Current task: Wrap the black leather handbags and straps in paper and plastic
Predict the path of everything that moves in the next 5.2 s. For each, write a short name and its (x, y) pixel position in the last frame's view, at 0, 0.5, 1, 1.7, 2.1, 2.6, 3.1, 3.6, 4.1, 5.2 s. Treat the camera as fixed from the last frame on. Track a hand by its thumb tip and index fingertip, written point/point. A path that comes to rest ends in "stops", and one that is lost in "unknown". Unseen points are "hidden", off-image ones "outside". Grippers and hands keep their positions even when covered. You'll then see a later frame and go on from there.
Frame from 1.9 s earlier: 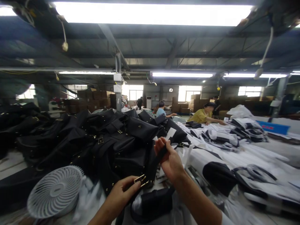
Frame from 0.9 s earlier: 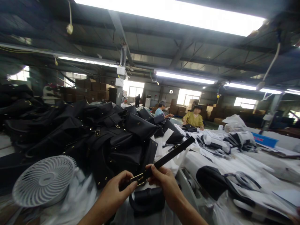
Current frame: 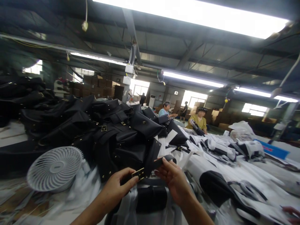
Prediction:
black leather handbag with buckled strap and white wrapping: (149, 203) (146, 204) (146, 205) (141, 207) (142, 207) (142, 208) (138, 208) (145, 206) (148, 206) (128, 201)
left hand: (140, 177)/(139, 179) (141, 178)/(140, 181) (141, 176)/(140, 179) (138, 180)/(136, 178) (138, 176)/(137, 176) (139, 178)/(136, 180) (138, 176)/(136, 174) (136, 186)/(134, 173) (130, 184)/(131, 175) (126, 191)/(126, 174)
right hand: (163, 159)/(159, 160) (165, 156)/(163, 157) (155, 164)/(154, 161) (144, 177)/(143, 172) (146, 174)/(145, 169) (144, 178)/(140, 172) (137, 164)/(135, 163) (154, 124)/(148, 134) (142, 167)/(146, 176) (133, 187)/(125, 181)

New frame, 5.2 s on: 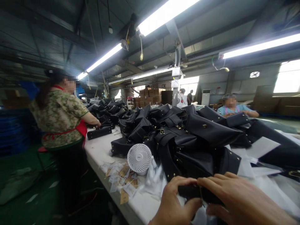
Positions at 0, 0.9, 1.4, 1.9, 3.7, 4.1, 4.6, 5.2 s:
black leather handbag with buckled strap and white wrapping: (209, 216) outside outside outside outside outside outside outside
right hand: (210, 202)/(198, 189) (206, 194)/(200, 184) (203, 187)/(197, 180) (209, 189)/(198, 176) (258, 206)/(234, 184) (213, 197)/(202, 178) (211, 202)/(203, 183) (212, 194)/(208, 181)

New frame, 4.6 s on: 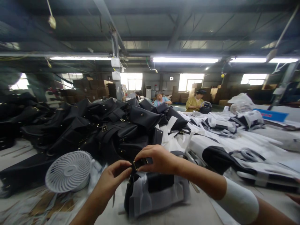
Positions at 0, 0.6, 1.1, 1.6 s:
left hand: (134, 168)/(133, 167) (139, 168)/(137, 160) (139, 167)/(136, 159) (143, 167)/(141, 157)
right hand: (138, 173)/(134, 162) (139, 167)/(137, 159) (146, 155)/(139, 154) (143, 147)/(138, 144)

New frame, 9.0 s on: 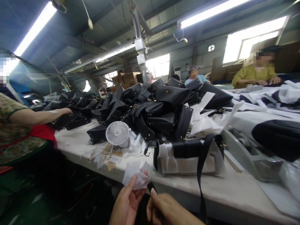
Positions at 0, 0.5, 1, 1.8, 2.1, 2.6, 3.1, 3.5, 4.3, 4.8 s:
black leather handbag with buckled strap and white wrapping: (188, 156) (188, 156) (192, 155) (190, 154) (190, 155) (185, 158) (183, 150) (185, 153) (187, 155) (188, 155)
translucent white protective sleeve: (136, 176) (146, 170) (141, 151) (139, 145) (135, 146) (129, 116) (135, 94) (142, 88) (166, 89) (175, 87)
left hand: (137, 178)/(140, 171) (145, 176)/(148, 172) (139, 155)/(147, 153) (145, 161)/(139, 150) (141, 150)/(139, 143) (150, 126)/(141, 118) (153, 103)/(151, 99) (151, 92)/(153, 91) (184, 93)/(183, 89) (179, 89)/(181, 87)
right hand: (153, 185)/(149, 223) (146, 194)/(147, 217) (159, 169)/(153, 150) (152, 154)/(150, 154) (149, 160)/(147, 159) (158, 137)/(153, 118) (166, 115)/(161, 111) (171, 100)/(171, 100) (187, 94)/(187, 95) (203, 101)/(203, 90)

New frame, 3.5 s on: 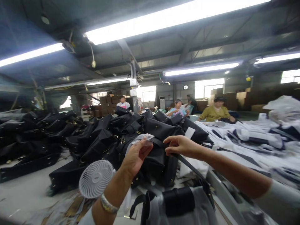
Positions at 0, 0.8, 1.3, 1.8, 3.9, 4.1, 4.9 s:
black leather handbag with buckled strap and white wrapping: (178, 206) (186, 212) (184, 211) (195, 213) (186, 212) (185, 211) (166, 213)
translucent white protective sleeve: (138, 141) (160, 145) (169, 145) (179, 149) (174, 161) (174, 163) (200, 168)
left hand: (145, 139)/(147, 137) (175, 145)/(174, 139) (171, 142)/(172, 138) (190, 149)/(187, 143) (152, 144)/(153, 143) (145, 146)/(145, 144) (139, 174)/(141, 175)
right hand: (164, 151)/(163, 147) (178, 147)/(178, 146) (192, 154)/(189, 141) (201, 161)/(194, 145) (199, 173)/(192, 166) (199, 180)/(191, 159) (149, 170)/(144, 157)

